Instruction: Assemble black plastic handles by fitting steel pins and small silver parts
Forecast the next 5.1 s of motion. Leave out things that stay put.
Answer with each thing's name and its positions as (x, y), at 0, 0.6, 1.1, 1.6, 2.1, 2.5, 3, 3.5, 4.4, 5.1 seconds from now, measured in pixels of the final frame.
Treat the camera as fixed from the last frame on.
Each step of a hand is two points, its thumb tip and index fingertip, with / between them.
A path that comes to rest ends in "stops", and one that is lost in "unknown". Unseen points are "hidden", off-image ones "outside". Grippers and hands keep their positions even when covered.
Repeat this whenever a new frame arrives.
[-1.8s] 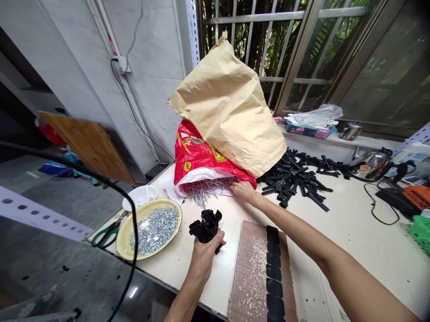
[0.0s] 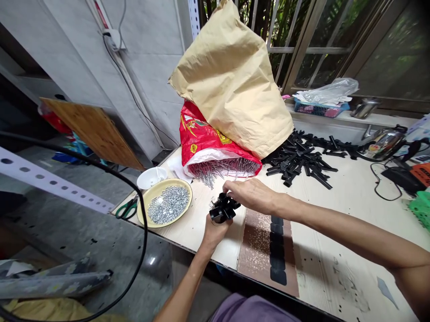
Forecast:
bunch of black plastic handles: (224, 208) (222, 210) (228, 207) (228, 212) (221, 215) (229, 207) (228, 206) (224, 205) (217, 197) (215, 194)
left hand: (231, 218)/(229, 213) (233, 214)/(229, 212) (234, 218)/(231, 214) (235, 222)/(230, 210) (231, 219)/(225, 212) (233, 217)/(230, 208) (232, 215)/(229, 206) (229, 215)/(224, 206) (229, 206)/(226, 207) (227, 203)/(225, 203)
right hand: (232, 195)/(226, 193) (239, 190)/(244, 192) (246, 179)/(243, 179) (238, 200)/(230, 192) (236, 187)/(237, 190) (237, 180)/(238, 161) (228, 192)/(224, 187) (232, 186)/(231, 186) (240, 182)/(233, 184) (241, 171)/(241, 172)

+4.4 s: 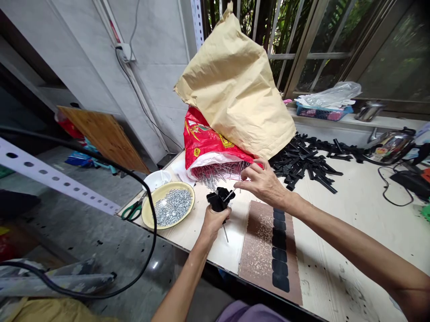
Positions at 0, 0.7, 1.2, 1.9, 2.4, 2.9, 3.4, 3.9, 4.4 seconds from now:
bunch of black plastic handles: (220, 199) (217, 196) (214, 192) (235, 192) (241, 186) (241, 188) (244, 193) (245, 183) (254, 178)
thin steel pin: hidden hidden (247, 175) (249, 177) (251, 180) (258, 180) hidden hidden hidden
left hand: (231, 209)/(229, 210) (228, 205)/(226, 206) (227, 199)/(225, 202) (241, 203)/(239, 199) (256, 195)/(250, 194) (250, 198)/(245, 189) (257, 201)/(252, 192) (252, 183)/(250, 183) (260, 182)/(259, 179)
right hand: (242, 184)/(235, 187) (243, 175)/(243, 175) (251, 178)/(250, 180) (246, 193)/(237, 177) (260, 178)/(250, 172) (267, 172)/(260, 175) (255, 185)/(247, 177) (257, 189)/(247, 179) (263, 186)/(257, 183)

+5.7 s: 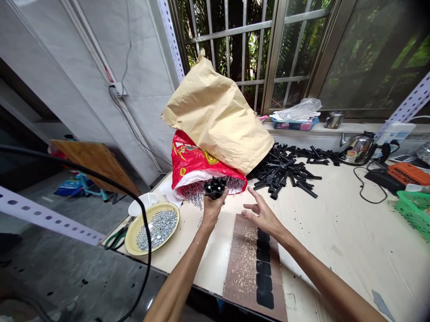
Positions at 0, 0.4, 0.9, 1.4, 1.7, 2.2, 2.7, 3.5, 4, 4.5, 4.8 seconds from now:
bunch of black plastic handles: (215, 188) (224, 188) (251, 197) (251, 198) (252, 199) stops
black plastic handle with pin: hidden hidden hidden hidden hidden hidden (293, 258) (265, 246) (259, 238) (267, 239) (269, 240)
left hand: (228, 192)/(224, 189) (234, 192)/(227, 188) (251, 200)/(248, 195) (246, 194)/(247, 194) (242, 199)/(244, 198) (250, 198)/(255, 185) (292, 238)/(310, 224) (183, 237)/(183, 239) (212, 232)/(213, 237) (228, 228)/(227, 230) (232, 228)/(229, 231)
right hand: (244, 213)/(249, 188) (256, 214)/(257, 195) (287, 220)/(287, 207) (291, 220)/(292, 205) (291, 220)/(292, 205) (296, 218)/(297, 204) (278, 222)/(267, 212) (256, 235)/(254, 231) (243, 239)/(233, 232) (245, 237)/(238, 231) (247, 238)/(238, 232)

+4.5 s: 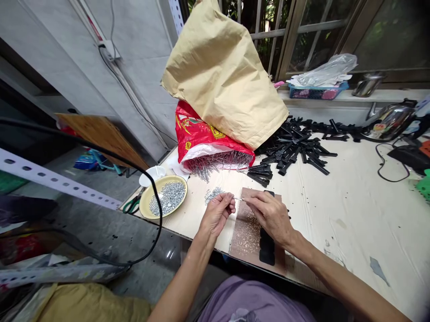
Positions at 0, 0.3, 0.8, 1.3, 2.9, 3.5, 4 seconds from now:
black plastic handle with pin: (272, 207) (274, 208) (279, 212) (287, 215) (318, 204) (313, 213) (315, 215)
left hand: (234, 196)/(232, 199) (238, 197)/(235, 200) (239, 196)/(240, 199) (242, 197)/(243, 198) (256, 198)/(256, 195) stops
right hand: (250, 205)/(243, 200) (252, 206)/(244, 201) (255, 207)/(248, 203) (257, 204)/(255, 205) (283, 196)/(282, 197) (281, 214)/(277, 218) (283, 215)/(280, 220)

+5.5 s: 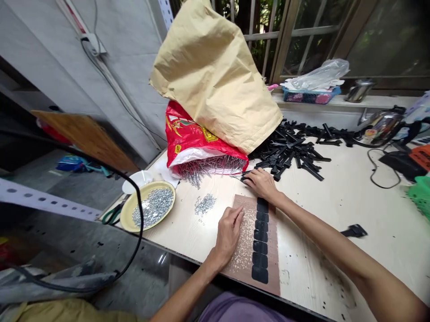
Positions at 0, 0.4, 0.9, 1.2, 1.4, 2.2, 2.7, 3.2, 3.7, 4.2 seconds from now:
black plastic handle with pin: hidden (256, 179) (270, 205) (271, 215) (274, 218) (290, 225) (295, 225) (310, 210) (307, 208) (308, 203)
left hand: (240, 214)/(244, 205) (211, 202)/(213, 198) (217, 197)/(218, 199) (230, 199)/(230, 200) (233, 202)/(233, 203) (243, 206)/(242, 204) (252, 207)/(249, 206) unknown
right hand: (246, 181)/(246, 179) (242, 176)/(240, 175) (249, 200)/(242, 196) (245, 209)/(240, 204) (248, 210)/(242, 205) (255, 211)/(257, 213) (259, 212)/(259, 212) (277, 205)/(276, 206) (277, 215)/(275, 218) (279, 210)/(277, 215)

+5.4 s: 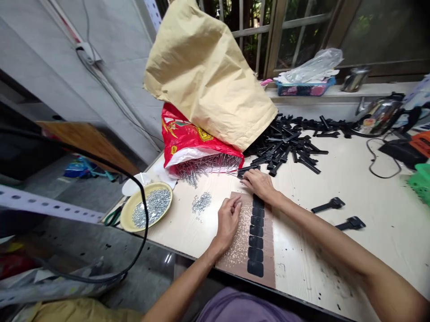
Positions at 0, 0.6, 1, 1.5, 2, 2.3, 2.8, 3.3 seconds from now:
black plastic handle with pin: hidden (251, 180) (259, 185) (253, 210) (258, 213) (256, 215) (265, 217) (280, 222)
left hand: (238, 204)/(239, 196) (209, 199)/(210, 201) (209, 200)/(211, 202) (219, 200)/(220, 200) (224, 203)/(223, 203) (230, 204)/(230, 198) (234, 207)/(234, 202) (237, 207)/(236, 204)
right hand: (244, 181)/(247, 180) (241, 181)/(240, 179) (242, 183)/(238, 180) (234, 207)/(227, 201) (236, 209)/(230, 204) (242, 210)/(236, 204) (248, 211)/(243, 206) (249, 211)/(249, 212)

